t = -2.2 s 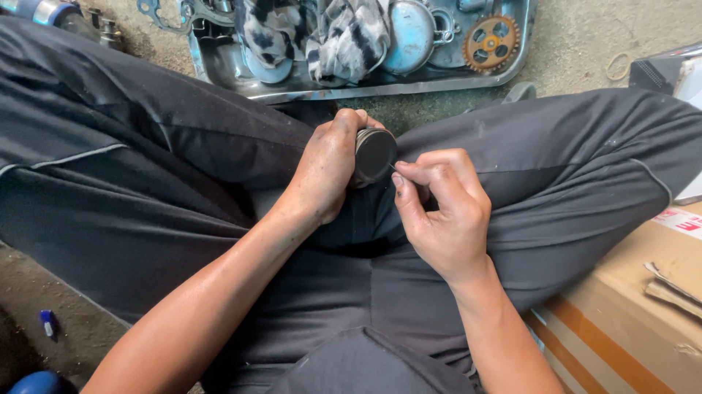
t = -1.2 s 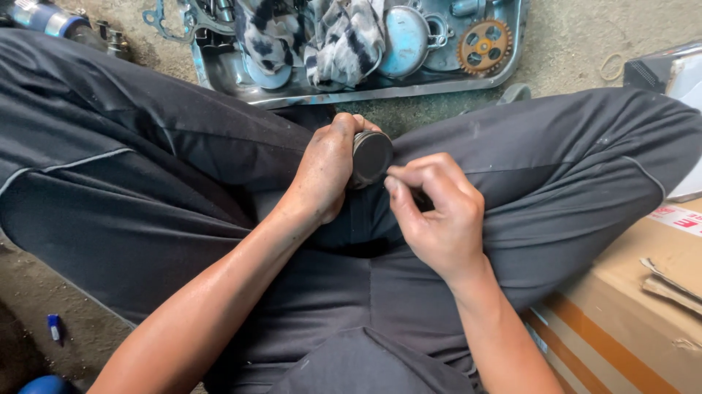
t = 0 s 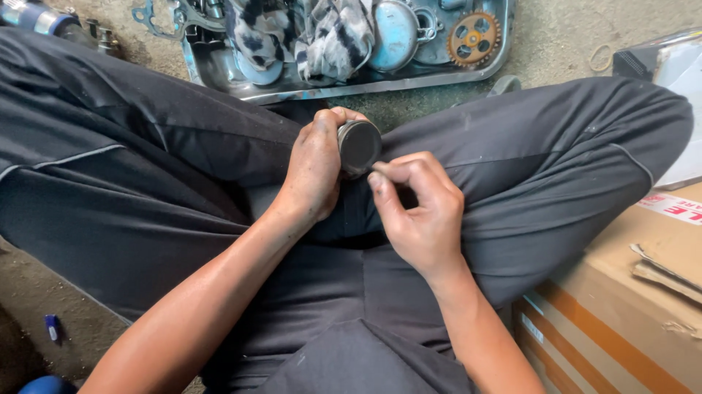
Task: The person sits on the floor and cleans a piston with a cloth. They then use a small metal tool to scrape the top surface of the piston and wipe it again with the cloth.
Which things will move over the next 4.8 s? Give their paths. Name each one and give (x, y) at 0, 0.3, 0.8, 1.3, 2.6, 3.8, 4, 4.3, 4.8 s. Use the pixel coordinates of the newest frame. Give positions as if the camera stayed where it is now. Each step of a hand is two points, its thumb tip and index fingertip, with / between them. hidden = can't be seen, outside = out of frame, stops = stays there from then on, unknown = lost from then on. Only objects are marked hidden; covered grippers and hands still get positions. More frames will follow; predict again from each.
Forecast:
small flat metal scraper blade: (370, 167) (373, 171) (375, 163) (373, 167) (380, 161) (368, 165) (364, 167) (382, 151) (377, 155)
left hand: (333, 114)/(365, 126) (332, 114)/(364, 125) (331, 114)/(361, 121) (330, 118)/(361, 127) (337, 113)/(368, 129) (347, 109)/(364, 123) stops
right hand: (377, 175)/(386, 173) (378, 175)/(385, 171) (378, 173)/(383, 170) (377, 175)/(385, 173) (387, 168)/(389, 156) (388, 166)/(388, 165) (384, 166)/(385, 160) (378, 169)/(381, 161) (384, 165)/(387, 160)

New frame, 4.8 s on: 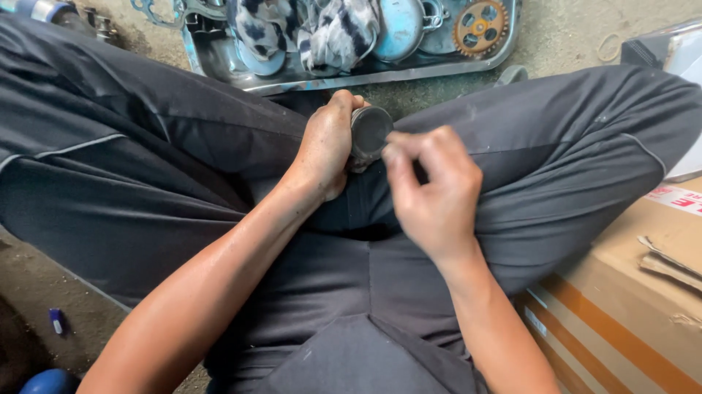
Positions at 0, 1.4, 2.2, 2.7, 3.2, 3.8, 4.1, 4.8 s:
carbon-coated metal piston: (370, 132) (368, 133) (368, 135) (369, 135) (366, 131) (367, 126) (363, 124) (354, 114)
small flat metal scraper blade: (386, 142) (379, 134) (372, 142) (377, 133) (387, 121) (397, 115) (395, 119) hidden
left hand: (348, 99)/(372, 115) (345, 99)/(370, 115) (345, 103)/(374, 116) (347, 102)/(375, 115) (351, 94)/(371, 112) (353, 89)/(370, 116) (343, 88)/(368, 112) (340, 90)/(357, 111)
right hand: (393, 152)/(397, 147) (385, 143)/(391, 141) (384, 148)/(389, 140) (384, 145)/(390, 135) (394, 131)/(393, 123) (404, 126)/(402, 108) (405, 126)/(404, 102) (399, 151)/(369, 121)

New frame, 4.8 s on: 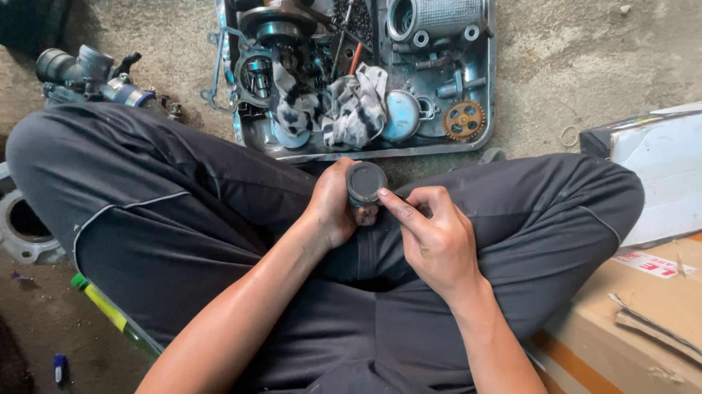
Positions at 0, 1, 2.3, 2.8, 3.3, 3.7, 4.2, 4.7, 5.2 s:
carbon-coated metal piston: (365, 183) (373, 185) (379, 189) (376, 192) (375, 193) (375, 193) (377, 194) (390, 181) (383, 178)
small flat metal scraper blade: hidden (400, 183) (389, 178) (381, 178) (378, 183) (378, 186) (384, 181) (406, 166) (402, 167)
left hand: (355, 163)/(368, 181) (357, 158)/(377, 172) (369, 157)/(381, 184) (367, 162)/(382, 181) (367, 162)/(380, 179) (368, 164)/(381, 179) (369, 162)/(380, 176) (377, 151)/(404, 180) (369, 148)/(392, 172)
right hand: (404, 218)/(382, 194) (404, 197)/(405, 168) (391, 185)/(391, 176) (386, 186)/(387, 180) (387, 188)/(389, 182) (390, 187)/(391, 182) (387, 190)/(389, 183) (404, 175)/(410, 173) (402, 171)/(406, 165)

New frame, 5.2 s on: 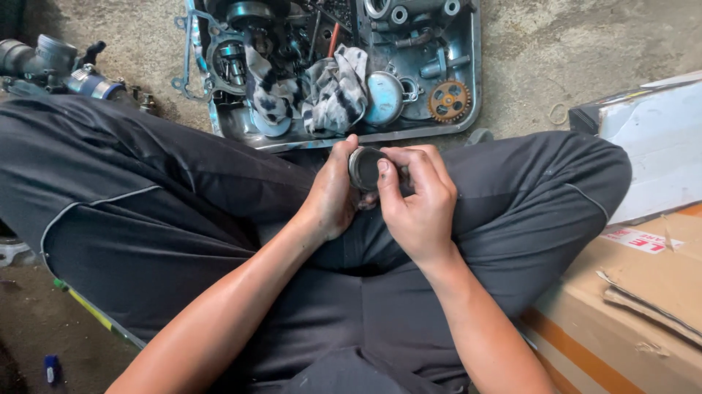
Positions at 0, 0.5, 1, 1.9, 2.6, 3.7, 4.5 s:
small flat metal scraper blade: (383, 156) (374, 147) (368, 159) (359, 168) (353, 168) (501, 84) (384, 139)
left hand: (351, 138)/(376, 162) (345, 143)/(374, 159) (346, 148)/(376, 169) (344, 152)/(370, 168) (343, 148)/(367, 160) (373, 151)/(372, 161) (344, 125)/(377, 171)
right hand: (383, 161)/(387, 155) (370, 160)/(372, 155) (373, 161)/(374, 156) (372, 166)/(374, 159) (370, 167)/(370, 164) (500, 93)/(512, 93) (398, 151)/(403, 139)

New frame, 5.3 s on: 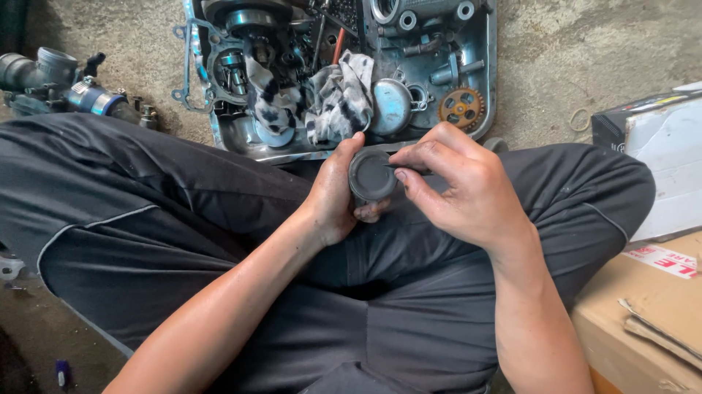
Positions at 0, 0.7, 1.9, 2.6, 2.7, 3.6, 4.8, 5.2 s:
carbon-coated metal piston: (373, 176) (370, 172) (366, 177) (367, 178) (366, 175) (364, 179) (371, 189) (370, 198)
small flat metal scraper blade: (394, 166) (384, 155) (367, 173) (372, 164) (366, 174) (365, 177) (378, 174) (370, 188)
left hand: (356, 134)/(387, 174) (352, 136)/(381, 168) (353, 142)/(373, 169) (353, 144)/(374, 171) (354, 143)/(376, 168) (353, 141)/(369, 174) (369, 159)/(377, 186) (377, 168)/(374, 200)
right hand: (400, 175)/(397, 161) (381, 169)/(383, 160) (380, 175)/(379, 164) (376, 177)/(375, 168) (378, 175)/(377, 165) (380, 175)/(379, 165) (385, 195)/(376, 183) (381, 201)/(373, 189)

